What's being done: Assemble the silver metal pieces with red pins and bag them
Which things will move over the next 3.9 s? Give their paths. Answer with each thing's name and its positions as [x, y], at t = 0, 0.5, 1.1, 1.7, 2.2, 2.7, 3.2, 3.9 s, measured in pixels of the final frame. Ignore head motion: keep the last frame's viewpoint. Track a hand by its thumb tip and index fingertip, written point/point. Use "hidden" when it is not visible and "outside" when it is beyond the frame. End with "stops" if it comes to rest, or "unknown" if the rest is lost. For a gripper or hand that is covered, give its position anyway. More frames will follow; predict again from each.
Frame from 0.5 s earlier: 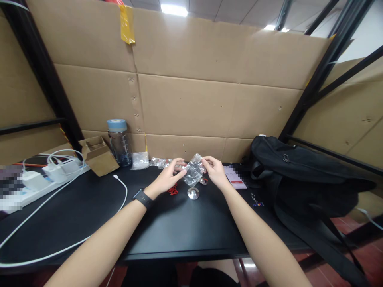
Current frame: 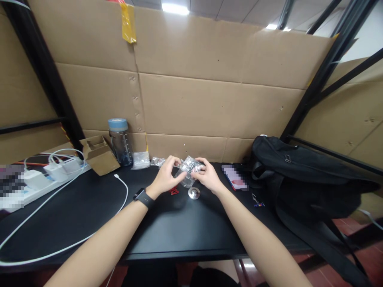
small clear plastic bag: [189, 170] [187, 167] [141, 160] stops
silver metal disc: [203, 181] [203, 181] [203, 177] [201, 171] [191, 174] [193, 179] [194, 179] [193, 191]
left hand: [187, 176]/[183, 166] [184, 175]/[188, 177] [142, 169]/[146, 162] [180, 172]/[183, 170] [186, 176]/[186, 178] [183, 177]/[183, 180] [183, 177]/[182, 181] [171, 179]/[171, 181]
right hand: [192, 175]/[195, 161] [193, 173]/[196, 160] [201, 186]/[199, 173] [197, 179]/[196, 166] [189, 184]/[188, 170] [190, 189]/[187, 175] [190, 188]/[188, 176] [195, 200]/[189, 186]

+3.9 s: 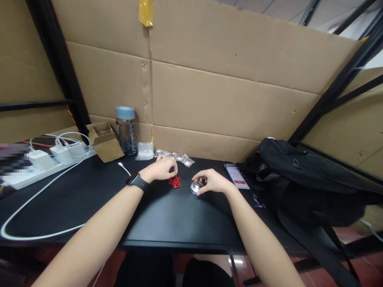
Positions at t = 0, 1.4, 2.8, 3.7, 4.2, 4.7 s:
small clear plastic bag: [187, 161] [187, 161] [196, 165] [195, 169] [197, 172] [202, 169]
silver metal disc: hidden [198, 167] [197, 188] stops
left hand: [175, 172]/[175, 175] [193, 170]/[192, 173] [181, 172]/[183, 174] [191, 182]/[196, 178] [193, 184]/[197, 181] [189, 182]/[191, 180]
right hand: [198, 195]/[193, 181] [196, 174]/[199, 163] [199, 169]/[197, 167] [199, 167]/[196, 169] [203, 171]/[202, 169] [208, 161]/[207, 160]

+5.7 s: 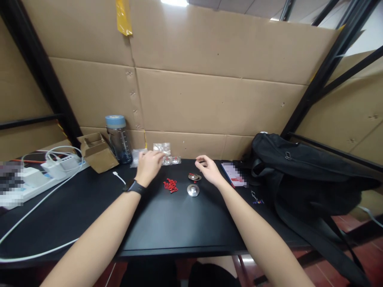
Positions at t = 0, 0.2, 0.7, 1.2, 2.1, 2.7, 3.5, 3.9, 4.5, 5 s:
small clear plastic bag: [162, 150] [141, 157] stops
silver metal disc: [194, 177] [194, 177] [195, 175] [194, 171] [193, 184] [193, 190] [193, 190] hidden hidden hidden
silver metal disc: hidden hidden hidden hidden hidden [197, 177] [186, 177] [194, 184] [193, 190] [193, 190]
left hand: [162, 158]/[166, 157] [140, 163]/[144, 160] [144, 164]/[150, 159] [176, 171]/[179, 171] [170, 181]/[170, 183] [174, 174]/[175, 177] [187, 177]/[188, 177] [181, 177]/[180, 178] [174, 170]/[174, 169] [167, 168]/[171, 159]
right hand: [196, 163]/[196, 160] [196, 168]/[195, 165] [192, 181]/[191, 173] [190, 175]/[191, 168] [194, 190]/[191, 183] [200, 180]/[195, 179] [191, 177]/[189, 174] [198, 183]/[193, 180] stops

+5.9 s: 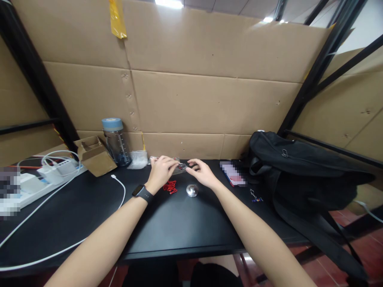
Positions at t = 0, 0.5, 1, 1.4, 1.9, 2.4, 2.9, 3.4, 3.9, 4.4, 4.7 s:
small clear plastic bag: [181, 167] [188, 166] [202, 163] [201, 160] [204, 156] [188, 164] [186, 165] [137, 157] stops
left hand: [177, 164]/[179, 165] [180, 164]/[183, 160] [177, 168]/[181, 167] [176, 168]/[180, 170] [177, 169]/[182, 166] [185, 172]/[191, 170] [184, 173]/[189, 175] [139, 162]/[142, 160] [141, 172]/[148, 165] [149, 165]/[155, 160] [168, 172]/[177, 169]
right hand: [188, 170]/[188, 164] [195, 162]/[194, 163] [207, 156]/[206, 157] [208, 155]/[207, 155] [212, 150]/[211, 150] [195, 160]/[196, 159] [194, 163]/[195, 157] [199, 163]/[199, 158] [197, 174]/[196, 166] [195, 173]/[195, 166] [199, 175]/[195, 167]

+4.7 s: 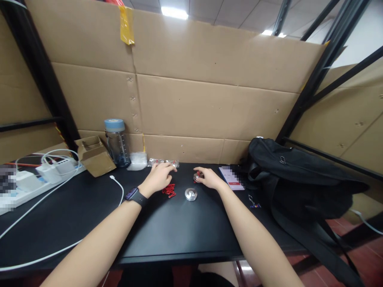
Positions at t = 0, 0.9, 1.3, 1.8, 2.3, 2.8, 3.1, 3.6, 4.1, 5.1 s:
silver metal disc: [197, 176] [188, 177] [190, 192] [191, 194] [191, 194] [191, 194] [191, 194] [191, 194] [191, 194] hidden
silver metal disc: hidden hidden hidden [198, 178] [203, 179] [190, 168] [188, 170] [189, 174] [193, 178] [191, 192]
left hand: [168, 175]/[176, 172] [177, 179]/[177, 180] [166, 183]/[167, 184] [170, 178]/[171, 180] [170, 178]/[173, 180] [186, 175]/[186, 170] [182, 171]/[182, 170] [182, 176]/[182, 176] [169, 181]/[169, 183] [158, 171]/[159, 161]
right hand: [198, 179]/[194, 170] [186, 185]/[185, 170] [193, 200]/[185, 189] [203, 183]/[192, 175] [203, 187]/[199, 179] [188, 171]/[193, 170] [184, 176]/[190, 169] [184, 178]/[189, 169] [191, 187]/[188, 176] [194, 202]/[188, 191]

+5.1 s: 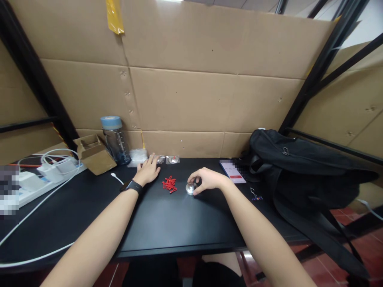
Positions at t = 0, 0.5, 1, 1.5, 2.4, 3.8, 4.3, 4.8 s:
small clear plastic bag: [158, 159] [158, 162] [158, 165] [183, 172] [186, 159] [172, 162] [175, 162] [174, 165]
left hand: [159, 167]/[159, 157] [157, 167]/[160, 162] [157, 161]/[158, 162] [181, 164]/[184, 163] [179, 162]/[179, 160] [175, 165]/[174, 169] [182, 165]/[182, 169] [180, 170]/[180, 169]
right hand: [195, 197]/[189, 186] [194, 194]/[188, 184] [190, 188]/[188, 181] [185, 170]/[185, 163] [195, 161]/[198, 154] [193, 171]/[191, 163] [185, 177]/[184, 163] [185, 178]/[184, 166]

